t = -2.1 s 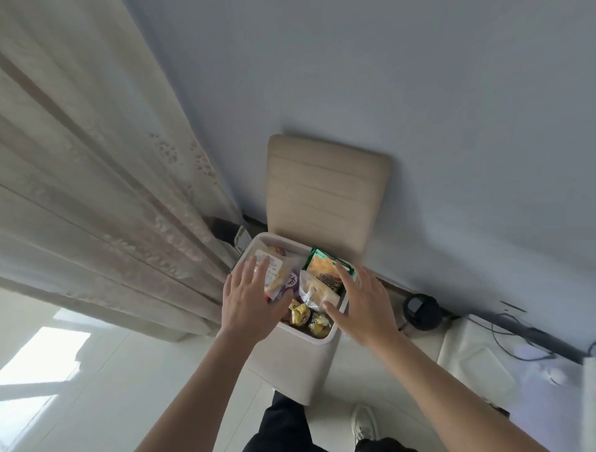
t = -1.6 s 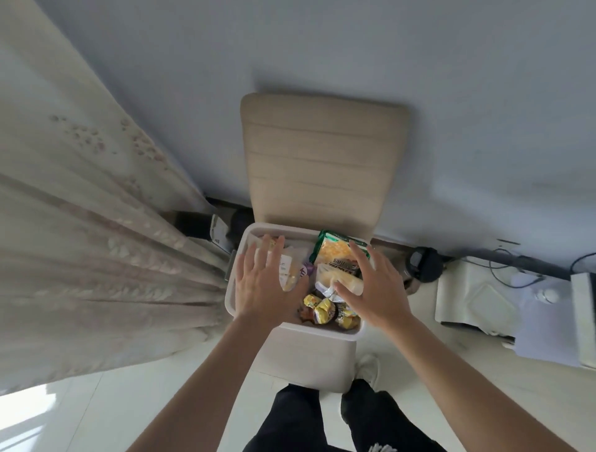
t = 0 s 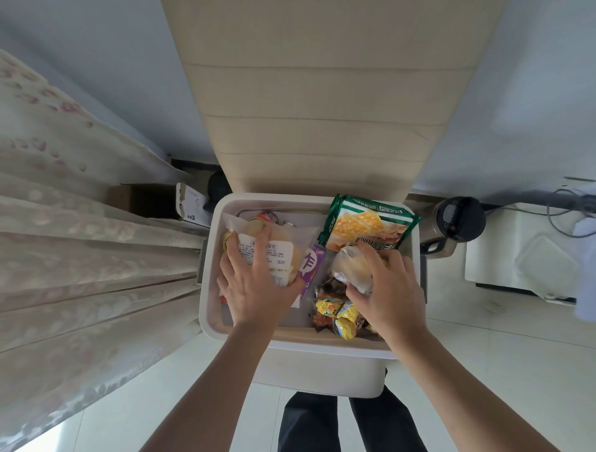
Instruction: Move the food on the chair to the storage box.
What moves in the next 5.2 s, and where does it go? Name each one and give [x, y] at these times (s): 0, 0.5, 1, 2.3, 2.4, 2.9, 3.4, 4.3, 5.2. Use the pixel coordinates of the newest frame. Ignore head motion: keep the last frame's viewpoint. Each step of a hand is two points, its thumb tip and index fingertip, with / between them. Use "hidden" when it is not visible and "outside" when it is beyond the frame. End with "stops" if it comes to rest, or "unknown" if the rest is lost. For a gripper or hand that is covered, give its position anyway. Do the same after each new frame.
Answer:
bagged bread with white label: [267, 253] [276, 257] [343, 271] hidden hidden hidden hidden hidden hidden
small bread in clear wrapper: [356, 268] [376, 261] [528, 241] hidden hidden hidden hidden hidden hidden
left hand: [303, 272]/[263, 229] [321, 283]/[274, 229] [483, 373]/[357, 206] unknown
right hand: [349, 286]/[361, 248] [379, 281]/[393, 240] [593, 311]/outside unknown

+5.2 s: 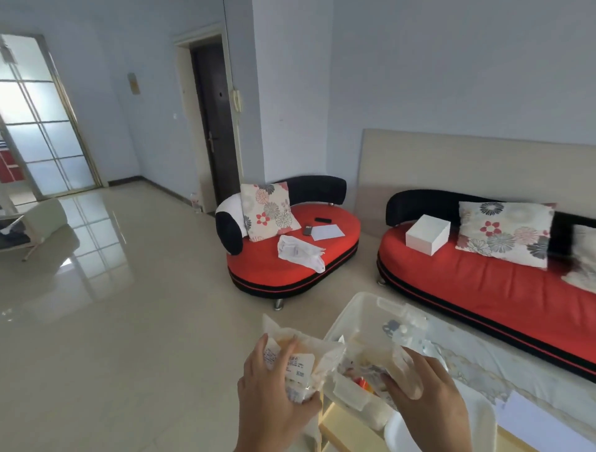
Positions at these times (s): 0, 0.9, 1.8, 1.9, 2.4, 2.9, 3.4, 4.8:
bagged bread with white label: [298, 363] [350, 330] [360, 358] [360, 358] [360, 358] [360, 358] hidden hidden
left hand: [325, 398]/[299, 332] [358, 332]/[351, 301] [367, 332]/[365, 311] [366, 333]/[366, 309] [356, 341]/[368, 309] outside/[473, 418] unknown
right hand: [380, 387]/[393, 353] [384, 342]/[405, 335] [384, 344]/[415, 340] [384, 346]/[416, 340] [385, 358]/[427, 354] outside unknown

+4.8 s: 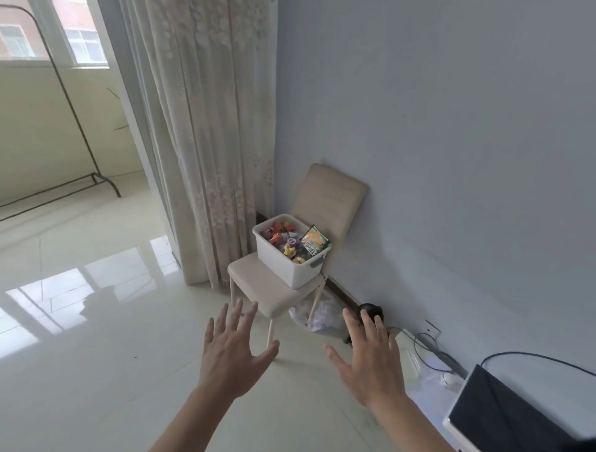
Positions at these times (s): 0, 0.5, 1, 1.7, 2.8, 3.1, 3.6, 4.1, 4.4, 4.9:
bunch of yellow snack packets: [292, 251] [292, 251] [292, 251] [292, 251] [292, 251] [290, 248] [289, 251] [292, 244] [292, 223] [285, 189]
green cracker pack: [314, 240] [314, 240] [314, 240] [314, 240] [313, 239] [313, 241] [312, 243] [311, 238] [308, 218] [299, 185]
left hand: [276, 340]/[254, 297] [290, 275]/[273, 251] [310, 230]/[293, 216] [304, 221]/[290, 215] [307, 246]/[292, 236] [306, 251]/[291, 243] [305, 258]/[292, 246] [304, 253]/[294, 237] [304, 232]/[295, 214] [297, 197]/[287, 178]
right hand: [329, 344]/[348, 308] [321, 270]/[333, 254] [336, 227]/[342, 221] [317, 218]/[321, 210] [316, 236]/[315, 227] [313, 240]/[312, 231] [313, 244]/[309, 233] [313, 239]/[310, 227] [311, 220]/[308, 208] [306, 188]/[301, 172]

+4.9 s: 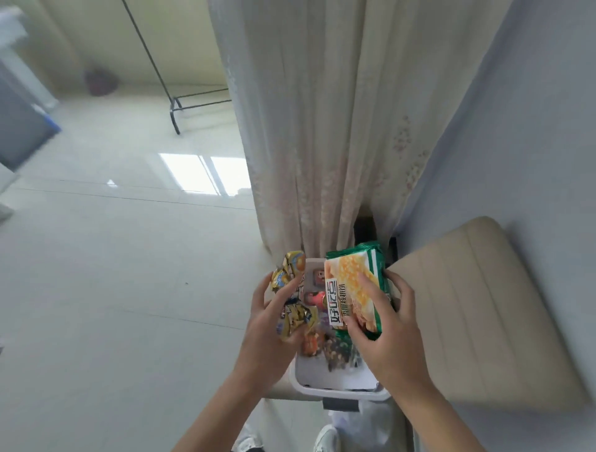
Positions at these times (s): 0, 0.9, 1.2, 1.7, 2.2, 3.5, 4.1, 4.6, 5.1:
bunch of yellow snack packets: [292, 295] outside outside hidden hidden hidden hidden hidden hidden
green cracker pack: [355, 288] outside outside outside hidden hidden hidden hidden hidden
left hand: [309, 327]/[303, 278] outside unknown
right hand: [347, 318]/[360, 276] outside outside unknown

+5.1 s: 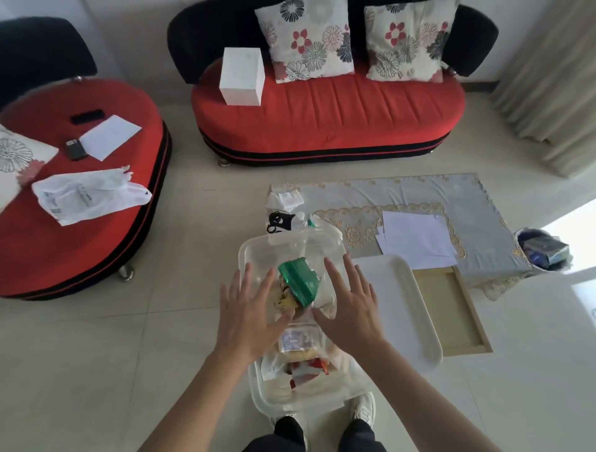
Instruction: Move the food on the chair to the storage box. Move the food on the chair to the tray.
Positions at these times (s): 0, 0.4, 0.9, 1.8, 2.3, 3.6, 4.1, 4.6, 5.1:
left hand: [293, 305]/[271, 264] [304, 313]/[279, 264] [420, 340]/[394, 278] outside unknown
right hand: [311, 306]/[329, 257] [317, 309]/[335, 267] [448, 350]/[478, 307] unknown

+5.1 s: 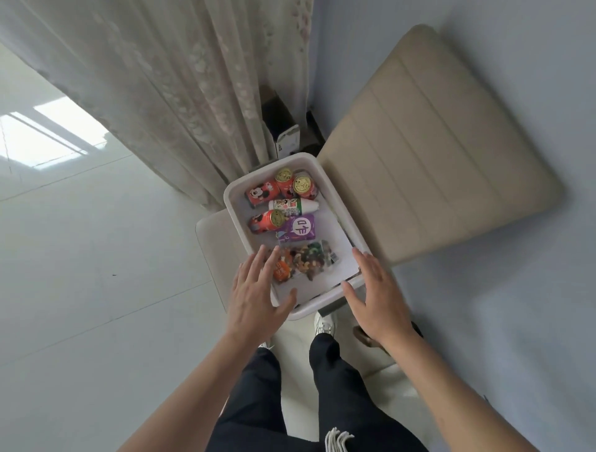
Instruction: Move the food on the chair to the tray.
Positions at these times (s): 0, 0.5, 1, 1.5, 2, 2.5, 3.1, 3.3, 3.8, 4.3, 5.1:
orange-labeled nut packet: [282, 267] [282, 267] [282, 267] [288, 267] [290, 264] [297, 254] [249, 230] [183, 238] outside hidden hidden
green-labeled mixed nut packet: [313, 258] [313, 258] [313, 258] [311, 258] [314, 256] [335, 248] [341, 206] [312, 185] outside hidden hidden
left hand: [296, 286]/[276, 245] [303, 271]/[288, 235] [298, 281]/[285, 239] [299, 279]/[285, 241] [302, 274]/[287, 240] [311, 264]/[294, 224] [282, 251]/[248, 175] [229, 251]/[156, 157] unknown
right hand: [345, 279]/[355, 246] [324, 263]/[330, 236] [311, 262]/[316, 238] [309, 267]/[306, 243] [311, 266]/[305, 240] [331, 260]/[326, 231] [341, 232]/[341, 178] [318, 225]/[310, 149] outside unknown

